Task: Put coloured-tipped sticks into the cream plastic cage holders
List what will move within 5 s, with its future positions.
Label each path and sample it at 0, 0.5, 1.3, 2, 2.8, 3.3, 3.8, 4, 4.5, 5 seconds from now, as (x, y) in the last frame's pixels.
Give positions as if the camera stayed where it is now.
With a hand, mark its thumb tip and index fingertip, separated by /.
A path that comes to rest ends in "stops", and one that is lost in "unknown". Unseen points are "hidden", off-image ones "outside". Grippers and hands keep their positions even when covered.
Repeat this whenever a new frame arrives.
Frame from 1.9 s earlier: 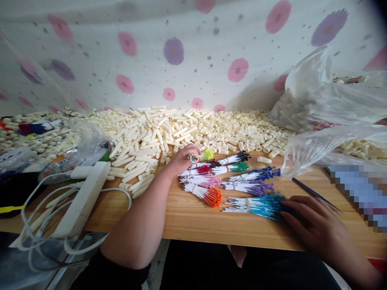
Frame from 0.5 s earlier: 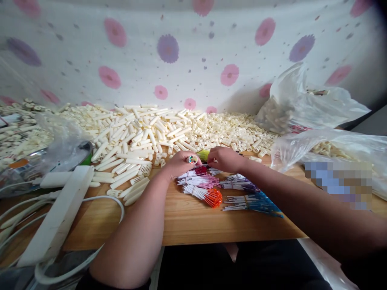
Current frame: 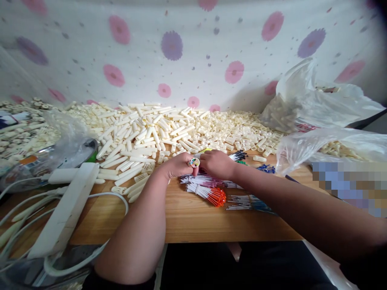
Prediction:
cream pen barrel with slotted cage: (195, 162) (196, 168) (210, 168) (208, 160) (210, 161) (216, 156) (216, 156) (217, 156) (216, 155) (204, 157)
dark red-tipped stick: (204, 168) (212, 161) (224, 164) (226, 163) (230, 160) (224, 157) (223, 158) (224, 157) (222, 156) hidden
left hand: (191, 172)/(196, 178) (193, 174)/(196, 179) (219, 173)/(219, 173) (214, 160)/(213, 162) (219, 161)/(213, 161) (215, 159)/(217, 151) (216, 161)/(215, 152) (218, 161)/(215, 152) (217, 160)/(213, 151) (217, 168)/(210, 165)
right hand: (201, 167)/(202, 168) (228, 155)/(227, 157) (228, 168)/(225, 166) unknown

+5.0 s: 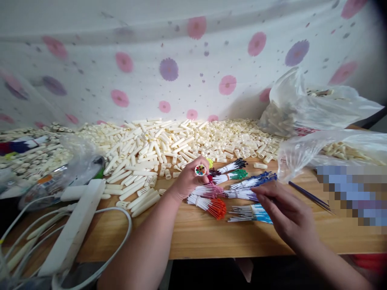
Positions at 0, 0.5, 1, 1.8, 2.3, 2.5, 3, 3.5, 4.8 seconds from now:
cream pen barrel with slotted cage: (200, 169) (206, 182) (209, 184) (210, 184) (211, 184) (210, 183) (211, 183) (208, 178) (242, 183)
left hand: (211, 179)/(207, 176) (221, 185)/(209, 185) (221, 186)/(211, 188) (218, 186)/(211, 188) (218, 187)/(211, 188) (219, 186)/(211, 188) (221, 187)/(211, 189) (222, 180)/(215, 185) (250, 186)/(251, 188)
right hand: (259, 198)/(251, 193) (281, 223)/(274, 216) (287, 222)/(284, 212) (278, 203)/(271, 196) (263, 196)/(260, 196) (266, 182)/(259, 181) (264, 182)/(259, 182) (275, 171)/(270, 172) (273, 173)/(267, 176)

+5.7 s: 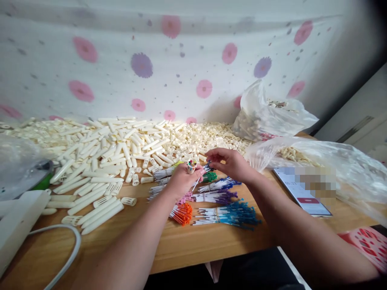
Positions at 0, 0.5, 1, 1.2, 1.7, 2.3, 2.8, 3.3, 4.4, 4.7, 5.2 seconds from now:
cream pen barrel with slotted cage: (190, 167) (187, 166) (194, 169) (196, 172) (199, 172) (201, 174) (206, 167) (203, 165) (202, 164) (206, 167) (197, 173)
dark blue-tipped stick: (200, 177) (205, 175) (244, 177) (230, 182) (224, 181) (221, 178) (214, 167) (209, 164) hidden hidden hidden
left hand: (205, 171)/(203, 178) (208, 173)/(208, 176) (202, 166)/(198, 171) (203, 170)/(203, 171) (204, 169)/(204, 171) (206, 171)/(205, 168) (205, 172)/(208, 159) (204, 168)/(201, 162) (204, 167)/(200, 165) (207, 169)/(204, 171) (212, 177)/(202, 184)
right hand: (210, 165)/(205, 158) (210, 170)/(209, 168) (251, 196)/(244, 187) (242, 195)/(235, 191) (233, 193)/(233, 191) (227, 187)/(224, 184) (221, 171)/(216, 169) (219, 169)/(214, 166) (220, 164)/(213, 164) (224, 162)/(221, 161) (268, 191)/(266, 191)

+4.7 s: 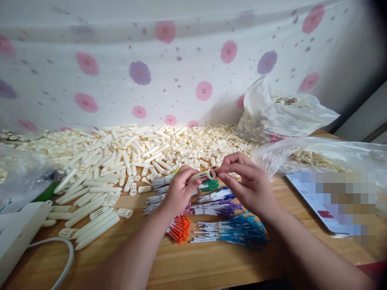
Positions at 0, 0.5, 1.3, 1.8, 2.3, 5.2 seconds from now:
cream pen barrel with slotted cage: (203, 176) (193, 183) (199, 191) (200, 193) (200, 190) (193, 182)
dark metal tweezers: (279, 208) (279, 208) (251, 225) (253, 224) (248, 225) (279, 212)
left hand: (203, 179)/(201, 180) (210, 188)/(200, 195) (213, 199)/(201, 200) (216, 202)/(204, 203) (210, 190)/(206, 195) (206, 185)/(199, 192)
right hand: (221, 171)/(217, 170) (280, 202)/(278, 201) (226, 220)/(220, 220) (226, 221)/(222, 220) (225, 222)/(221, 218) (286, 146)/(284, 154)

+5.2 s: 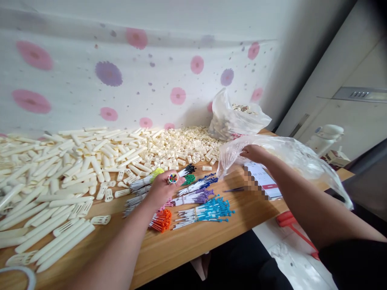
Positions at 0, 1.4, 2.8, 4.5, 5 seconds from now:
cream pen barrel with slotted cage: (172, 178) (182, 188) (178, 177) hidden hidden
small cream end cap: hidden (182, 193) (181, 161) hidden hidden
left hand: (184, 179)/(178, 186) (189, 187)/(184, 193) (180, 180)/(182, 189) (183, 182)/(187, 184) (174, 179)/(177, 182)
right hand: (242, 143)/(241, 149) (189, 197)/(181, 192) (183, 166)/(179, 153) (172, 131)/(173, 131) (142, 151)/(140, 151)

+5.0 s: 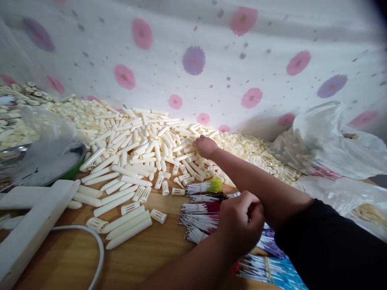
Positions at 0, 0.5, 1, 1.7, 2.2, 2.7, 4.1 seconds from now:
cream pen barrel with slotted cage: hidden hidden (244, 181) (272, 205) (265, 207) (275, 228) (264, 211)
left hand: (260, 209)/(264, 214) (251, 199)/(254, 205) (258, 190)/(242, 166) (273, 212)/(269, 202) (268, 211)/(257, 210) (279, 234)/(261, 230) (280, 219)/(270, 216)
right hand: (199, 147)/(196, 146) (201, 155)/(203, 151) (250, 192)/(247, 188) (291, 193)/(285, 198) (285, 204)/(277, 208) (318, 200)/(282, 182) (288, 218)/(271, 205)

